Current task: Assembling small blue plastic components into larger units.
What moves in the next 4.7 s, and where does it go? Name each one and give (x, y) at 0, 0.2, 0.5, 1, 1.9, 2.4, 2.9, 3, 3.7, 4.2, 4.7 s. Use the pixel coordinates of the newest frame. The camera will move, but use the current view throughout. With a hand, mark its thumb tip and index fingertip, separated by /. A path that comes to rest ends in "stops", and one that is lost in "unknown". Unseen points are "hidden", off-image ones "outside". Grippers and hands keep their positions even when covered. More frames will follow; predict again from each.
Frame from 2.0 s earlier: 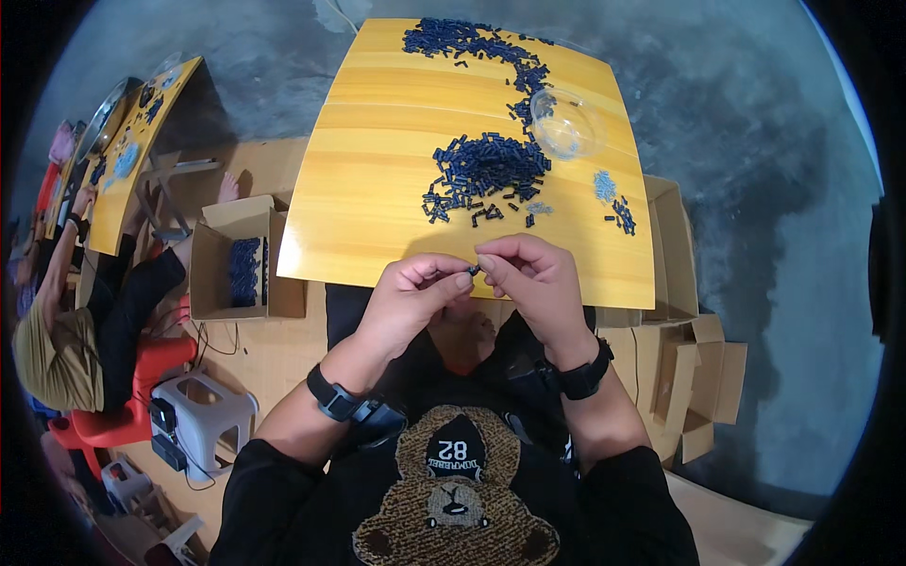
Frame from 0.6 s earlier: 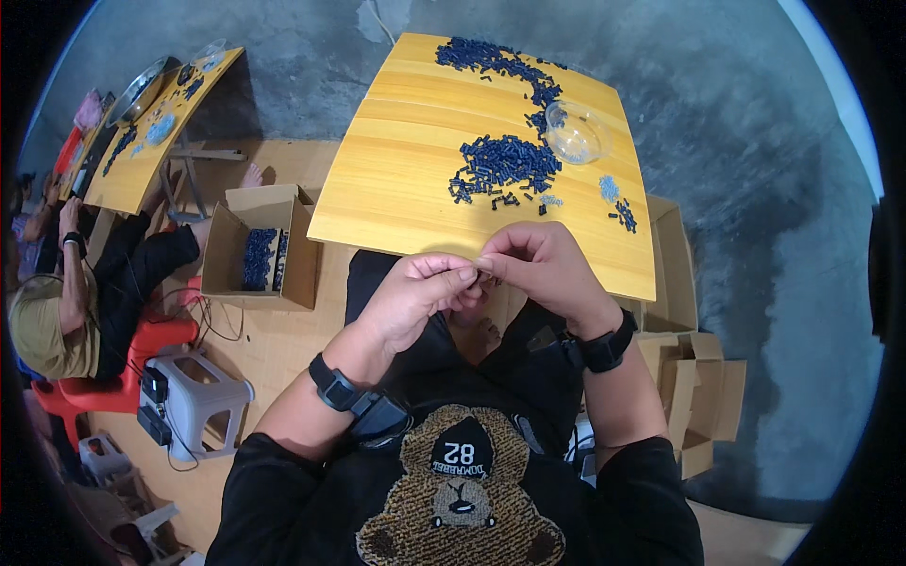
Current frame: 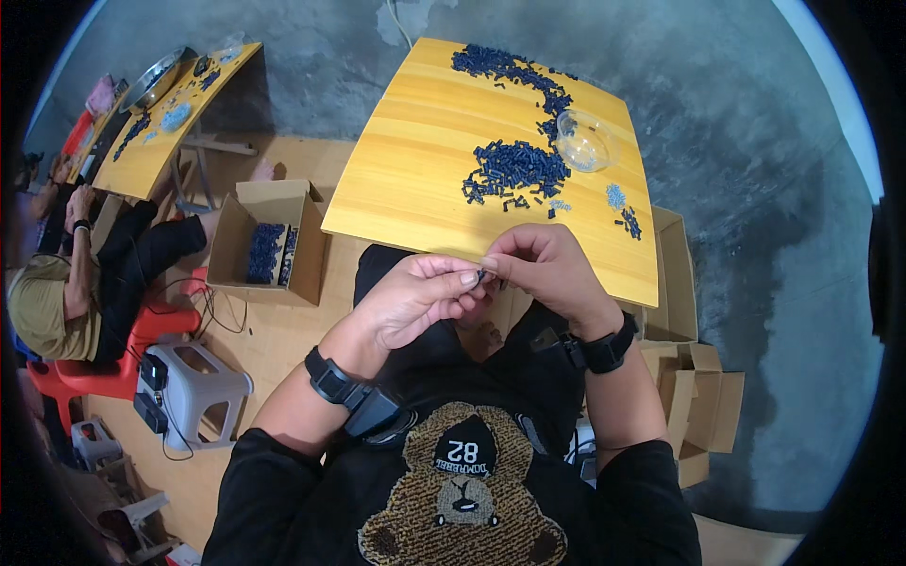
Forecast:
left hand: (468, 273)/(480, 273) (470, 283)/(481, 274) (467, 276)/(477, 275) (466, 264)/(471, 270) (473, 274)/(482, 269) (475, 273)/(483, 269) (478, 272)/(489, 269) (476, 272)/(487, 270) (476, 263)/(486, 267) (483, 261)/(498, 267) (482, 254)/(500, 263)
right hand: (489, 259)/(490, 265) (487, 265)/(489, 270) (484, 268)/(485, 274) (483, 262)/(480, 266) (491, 264)/(487, 258) (488, 267)/(485, 263) (493, 263)/(490, 260) (492, 264)/(488, 261) (483, 289)/(485, 256) (494, 284)/(499, 253) (492, 282)/(499, 249)

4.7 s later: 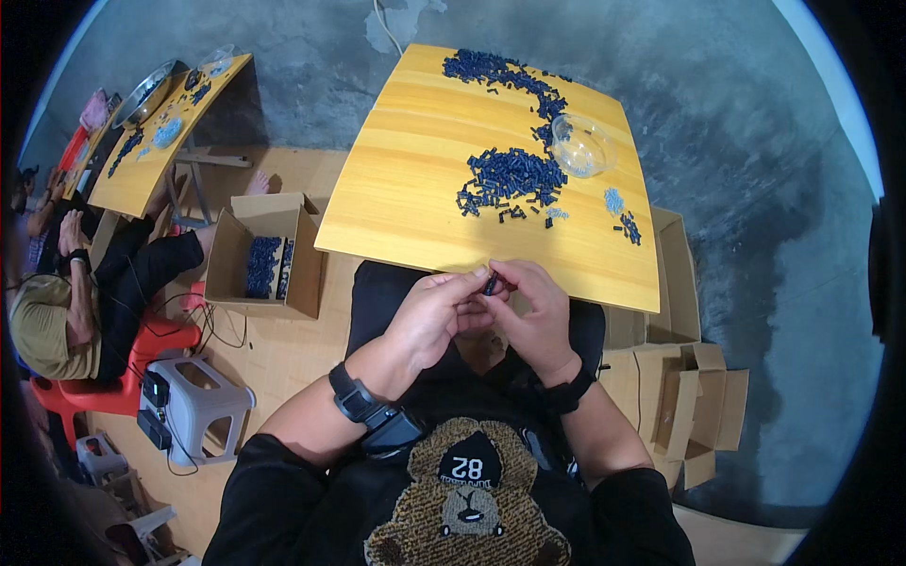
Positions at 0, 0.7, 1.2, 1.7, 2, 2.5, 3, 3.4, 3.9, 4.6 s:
left hand: (479, 271)/(497, 279) (486, 280)/(497, 282) (489, 291)/(499, 290) (492, 294)/(500, 296) (494, 289)/(504, 293) (499, 287)/(508, 290) (496, 292)/(505, 294) (500, 292)/(508, 298) (497, 294)/(506, 300) (482, 300)/(488, 303)
right hand: (490, 298)/(496, 265) (489, 302)/(494, 272) (492, 310)/(497, 284) (497, 311)/(503, 289) (502, 305)/(512, 291) (508, 304)/(514, 289) (506, 304)/(514, 292) (506, 304)/(515, 294) (506, 305)/(513, 294) (499, 303)/(509, 297)

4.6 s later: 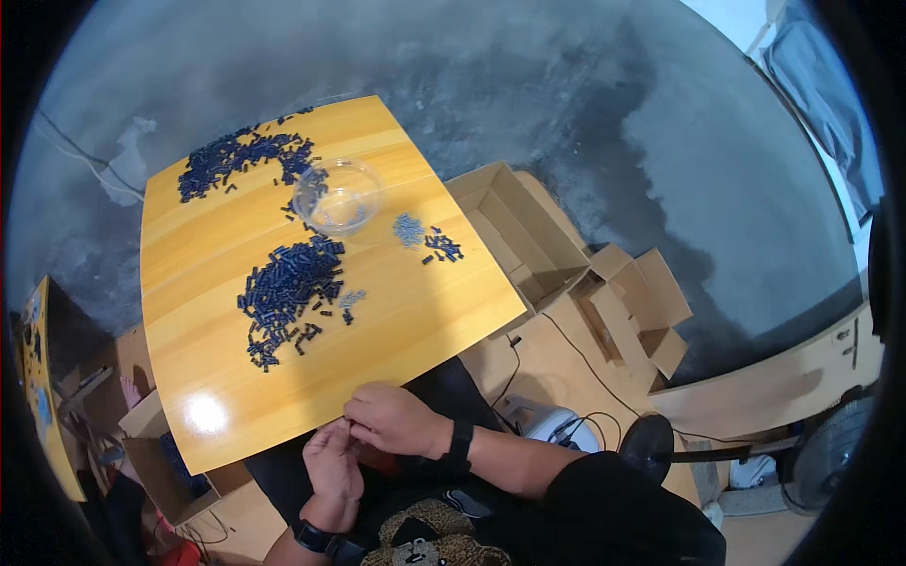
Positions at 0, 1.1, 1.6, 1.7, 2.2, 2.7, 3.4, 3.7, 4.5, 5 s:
small dark blue plastic tube: hidden hidden hidden hidden hidden hidden (254, 291) (252, 294) (288, 384) (311, 417)
left hand: (343, 423)/(351, 421) (281, 473)/(291, 468) (158, 471)/(160, 466) (154, 451)/(155, 441) (253, 354)/(242, 337) (298, 370)/(242, 328) (263, 363)/(212, 334) (246, 362)/(214, 336) (256, 378)/(242, 366) (305, 414)/(313, 410)
right hand: (355, 429)/(359, 418) (354, 429)/(347, 409) (345, 411)/(345, 400) (339, 412)/(338, 403) (351, 411)/(348, 402) (312, 367)/(309, 357) (250, 295)/(253, 283) (252, 301)/(257, 290) (296, 392)/(295, 376) (318, 427)/(310, 415)

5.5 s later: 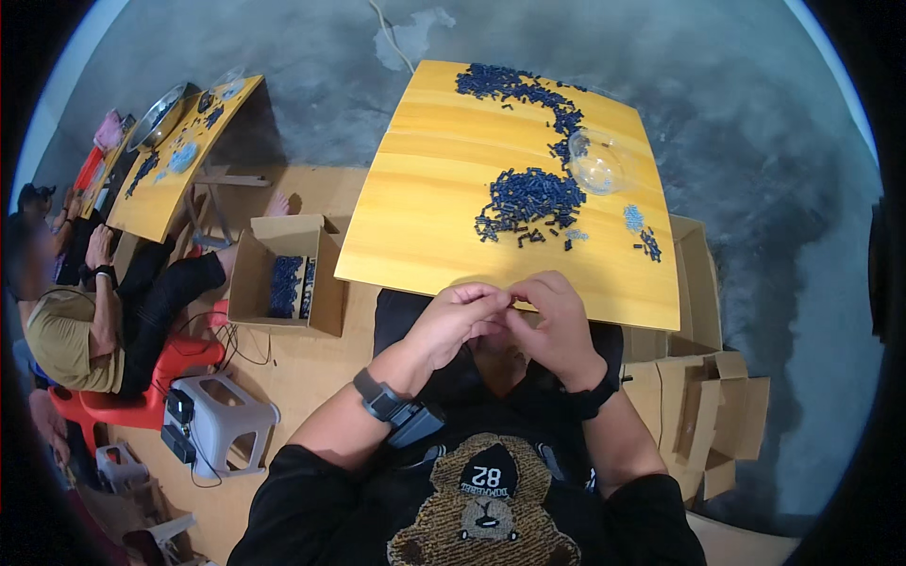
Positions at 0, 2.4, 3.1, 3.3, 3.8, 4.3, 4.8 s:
small dark blue plastic tube: (510, 301) (479, 223) (468, 240) (474, 238) (470, 248) stops
left hand: (503, 295)/(511, 299) (473, 243)/(481, 240) (469, 246)/(475, 242) (464, 244)/(471, 241) (466, 253)/(472, 250) stops

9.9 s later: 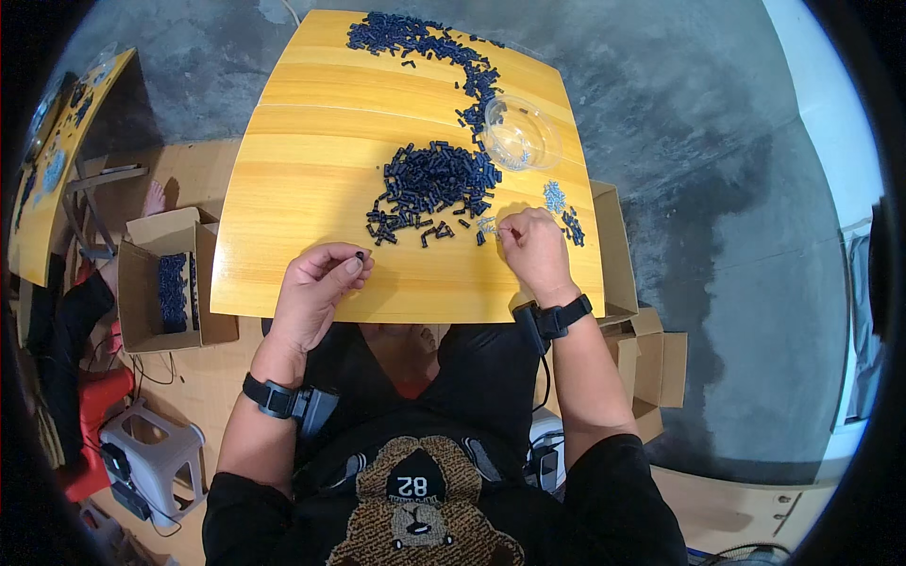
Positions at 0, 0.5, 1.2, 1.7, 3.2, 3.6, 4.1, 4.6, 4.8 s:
small dark blue plastic tube: (360, 256) (360, 256) (357, 253) (353, 252) (403, 296) (440, 335) (437, 366) (441, 369) (451, 366)
thin metal pin: (497, 229) (495, 230) (512, 249) (525, 263) hidden (478, 331) (453, 363) hidden hidden
left hand: (354, 261)/(360, 252) (352, 263)/(361, 253) (352, 259)/(359, 251) (347, 258)/(354, 250) (396, 300)/(404, 293) (434, 344)/(442, 336) (426, 378)/(433, 362) (431, 378)/(439, 362) (441, 375)/(445, 360)
right hand: (510, 230)/(509, 233) (507, 232)/(505, 234) (509, 280)/(507, 279) (532, 266)/(534, 267) (503, 280)/(510, 280) (486, 330)/(492, 321) (470, 369)/(463, 354) (459, 368)/(452, 358) (460, 370)/(454, 361)

